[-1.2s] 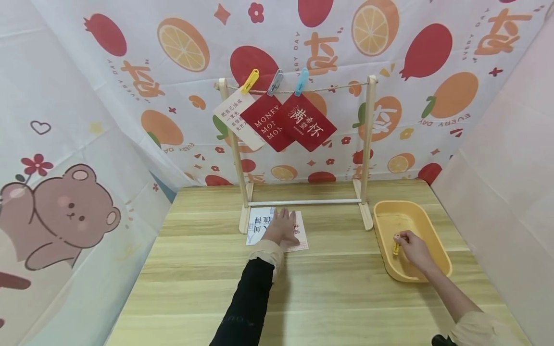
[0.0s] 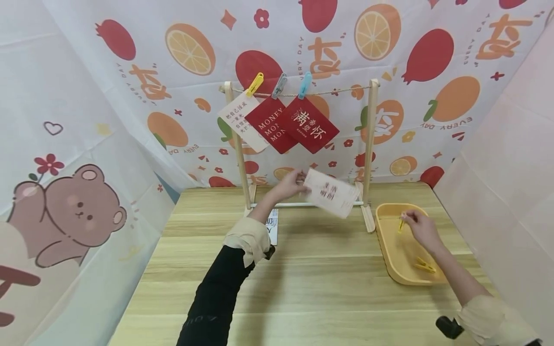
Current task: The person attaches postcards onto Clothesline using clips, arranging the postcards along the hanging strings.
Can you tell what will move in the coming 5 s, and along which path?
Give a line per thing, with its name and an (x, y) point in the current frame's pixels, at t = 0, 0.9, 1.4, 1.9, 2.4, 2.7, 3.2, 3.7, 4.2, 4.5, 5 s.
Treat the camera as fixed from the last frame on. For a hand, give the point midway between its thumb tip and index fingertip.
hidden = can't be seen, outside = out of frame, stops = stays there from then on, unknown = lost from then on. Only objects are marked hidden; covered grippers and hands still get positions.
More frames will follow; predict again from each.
pale pink postcard with red characters: (331, 193) (323, 132) (325, 129) (325, 127) stops
yellow clothespin: (402, 224) (348, 86) (336, 78) (334, 82) (331, 87) stops
left hand: (296, 184) (295, 147) (298, 144) (299, 142) (301, 141) (304, 147) (337, 201) (374, 248) (377, 254) stops
right hand: (391, 213) (339, 71) (325, 61) (322, 65) (317, 71) (320, 68) (350, 146) (393, 233) (403, 267) (403, 262) (396, 254)

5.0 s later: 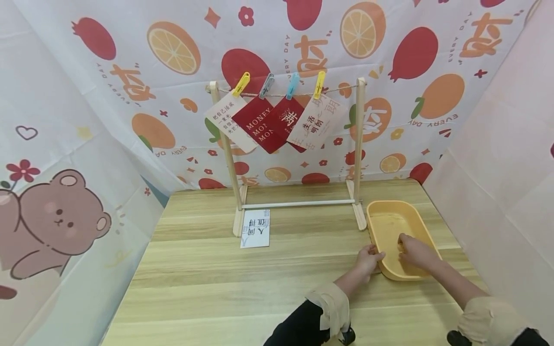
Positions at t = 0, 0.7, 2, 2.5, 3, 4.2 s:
white postcard with black characters: (255, 229) (255, 229) (255, 229) (258, 229) (289, 238) (305, 230)
yellow clothespin: hidden (392, 245) (399, 248) (397, 240) (385, 230) (381, 221)
left hand: (368, 250) (368, 252) (318, 230) (254, 230) (284, 240) (295, 217)
right hand: (387, 252) (378, 249) (385, 244) (383, 238) (370, 231) (368, 221)

